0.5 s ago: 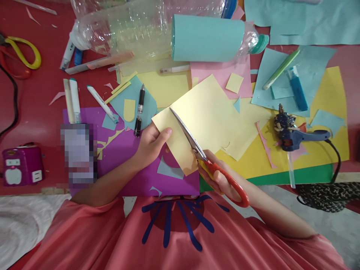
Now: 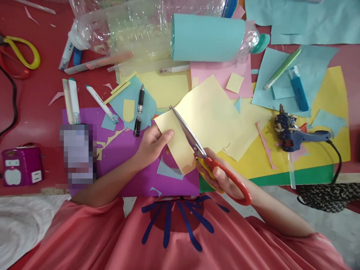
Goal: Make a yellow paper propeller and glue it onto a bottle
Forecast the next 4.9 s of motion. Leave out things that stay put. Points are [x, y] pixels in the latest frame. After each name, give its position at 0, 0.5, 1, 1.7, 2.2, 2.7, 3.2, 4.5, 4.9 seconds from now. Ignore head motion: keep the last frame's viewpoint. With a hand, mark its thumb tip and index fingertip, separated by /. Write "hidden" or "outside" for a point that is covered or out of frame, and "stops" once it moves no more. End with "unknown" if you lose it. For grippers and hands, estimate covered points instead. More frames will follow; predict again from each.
pale yellow paper strip: [177, 143] [168, 130] [168, 126] [177, 141] [183, 140] [179, 137] [184, 140] [201, 124] [201, 124]
left hand: [176, 129]/[175, 135] [162, 117]/[165, 114] [161, 112]/[157, 120] [181, 127]/[172, 128] [172, 126]/[182, 125] [175, 126]/[179, 121] [178, 130]/[177, 122] [177, 128]/[174, 123] [178, 127]/[173, 124]

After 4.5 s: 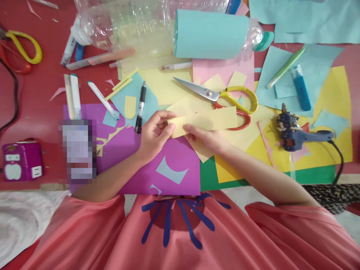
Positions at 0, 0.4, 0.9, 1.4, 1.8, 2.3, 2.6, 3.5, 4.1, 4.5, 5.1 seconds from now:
pale yellow paper strip: [202, 121] [203, 121] [203, 121] [204, 120] [205, 119] [207, 118] [207, 118] [207, 117] [207, 118] [207, 118] [205, 114]
left hand: [178, 124]/[176, 120] [180, 124]/[175, 121] [180, 123]/[175, 121] [177, 123]/[172, 115] [174, 123]/[168, 121] [176, 124]/[177, 125] [176, 124]/[177, 122] [175, 126]/[175, 108] [175, 125]/[180, 122] [175, 126]/[180, 118] [175, 128]/[170, 101]
right hand: [179, 124]/[195, 140] [180, 122]/[194, 142] [181, 123]/[194, 142] [181, 122]/[194, 142] [183, 120]/[194, 142] [185, 115]/[196, 143] [185, 115]/[196, 143] [186, 114]/[196, 142] [186, 114]/[196, 142] [186, 114]/[196, 142] [189, 118]/[194, 139]

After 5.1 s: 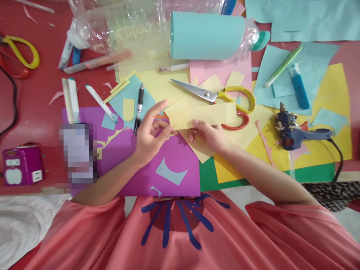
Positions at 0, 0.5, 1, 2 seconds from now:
pale yellow paper strip: [202, 116] [204, 107] [195, 105] [167, 106]
left hand: [174, 130]/[167, 103] [177, 134]/[182, 119] [180, 137]/[182, 140] [174, 127]/[173, 108]
right hand: [187, 119]/[192, 140] [186, 118]/[194, 136] [192, 113]/[192, 118] [232, 112]/[222, 91]

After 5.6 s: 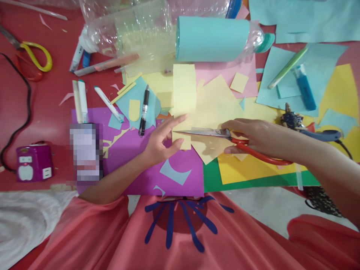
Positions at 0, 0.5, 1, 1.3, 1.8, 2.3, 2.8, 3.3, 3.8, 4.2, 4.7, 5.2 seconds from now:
scissors with red and yellow handles: [232, 136] [233, 137] [235, 136] [232, 137] [231, 137] [225, 113] [217, 109] stops
pale yellow paper strip: [183, 106] [184, 107] [184, 107] [185, 107] [184, 107] [170, 101] [187, 114] [182, 117] [181, 116] [181, 116] [179, 116] [172, 114]
plastic bottle wrapped in light blue paper: [222, 39] [222, 39] [222, 39] [222, 39] [222, 39] [222, 39] [222, 39] [222, 39] [224, 41] [221, 47] [238, 56] [228, 105]
right hand: [221, 149]/[217, 134] [223, 149]/[219, 135] [223, 150]/[219, 134] [221, 151]/[217, 135] [220, 149]/[217, 137] [227, 122]/[221, 113] [206, 114]/[201, 101] [203, 103]/[193, 93] [266, 48]/[260, 14] [237, 17]/[243, 16] [224, 53]/[253, 31] [231, 118]/[211, 95]

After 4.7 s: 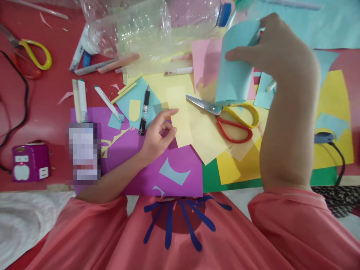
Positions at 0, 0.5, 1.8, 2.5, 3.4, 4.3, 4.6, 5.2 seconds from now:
pale yellow paper strip: [179, 116] [172, 115] [167, 114] [170, 111] [168, 109] [168, 112] [168, 112] [166, 115]
plastic bottle wrapped in light blue paper: [237, 60] [228, 107] [224, 108] [226, 108] [226, 103] stops
left hand: [178, 128]/[178, 112] [171, 124]/[171, 101] [160, 111]/[158, 104] [168, 115]/[165, 113] [172, 120]/[165, 108] [175, 122]/[165, 109] [176, 125]/[169, 103] [175, 130]/[169, 104]
right hand: [224, 56]/[251, 36] [230, 120]/[211, 96] [220, 120]/[202, 100] [223, 121]/[206, 94] [219, 116]/[202, 95] [219, 116]/[202, 96] [222, 114]/[204, 98] [221, 114]/[208, 101]

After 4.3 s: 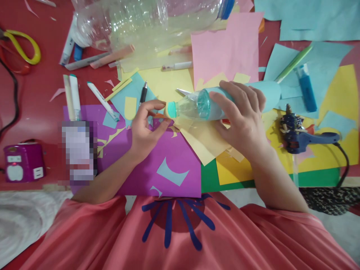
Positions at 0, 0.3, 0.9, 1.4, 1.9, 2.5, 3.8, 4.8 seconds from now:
pale yellow paper strip: [165, 111] [165, 111] [163, 114] [161, 115] [169, 125] [165, 122] [164, 127] [164, 128]
plastic bottle wrapped in light blue paper: [227, 103] [226, 103] [226, 104] [225, 105] [225, 118] [223, 118] stops
left hand: [172, 122]/[162, 108] [174, 125]/[167, 101] [173, 130]/[166, 102] [174, 130]/[168, 109] [182, 138]/[177, 118] [178, 135]/[172, 115] [182, 139]/[180, 115] [182, 140]/[183, 114]
right hand: [219, 115]/[201, 94] [222, 113]/[204, 96] [221, 112]/[208, 99] [222, 117]/[206, 101] [224, 127]/[202, 105] [190, 134]/[181, 97] [186, 135]/[186, 110] [185, 133]/[184, 110]

